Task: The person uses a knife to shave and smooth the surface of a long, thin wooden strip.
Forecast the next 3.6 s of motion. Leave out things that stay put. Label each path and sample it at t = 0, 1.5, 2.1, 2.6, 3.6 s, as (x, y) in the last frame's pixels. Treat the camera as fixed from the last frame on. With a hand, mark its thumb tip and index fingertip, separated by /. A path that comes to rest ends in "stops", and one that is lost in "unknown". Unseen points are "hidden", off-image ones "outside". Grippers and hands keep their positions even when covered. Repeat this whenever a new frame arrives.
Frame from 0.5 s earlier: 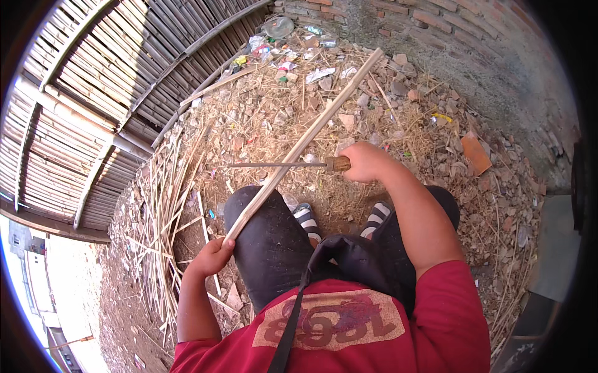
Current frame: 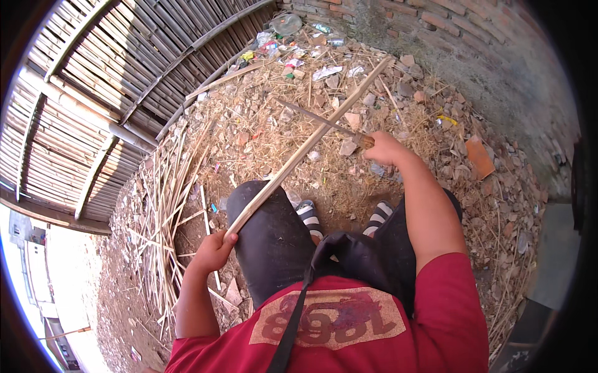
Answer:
long thin wooden strip: (306, 146) (300, 142) stops
knife with wooden handle: (329, 123) (289, 170) (313, 130) (315, 121) (301, 135)
right hand: (366, 158)/(366, 154) (344, 167)/(343, 161) (355, 158)/(353, 153) (352, 153)/(353, 148) (348, 160)/(348, 154)

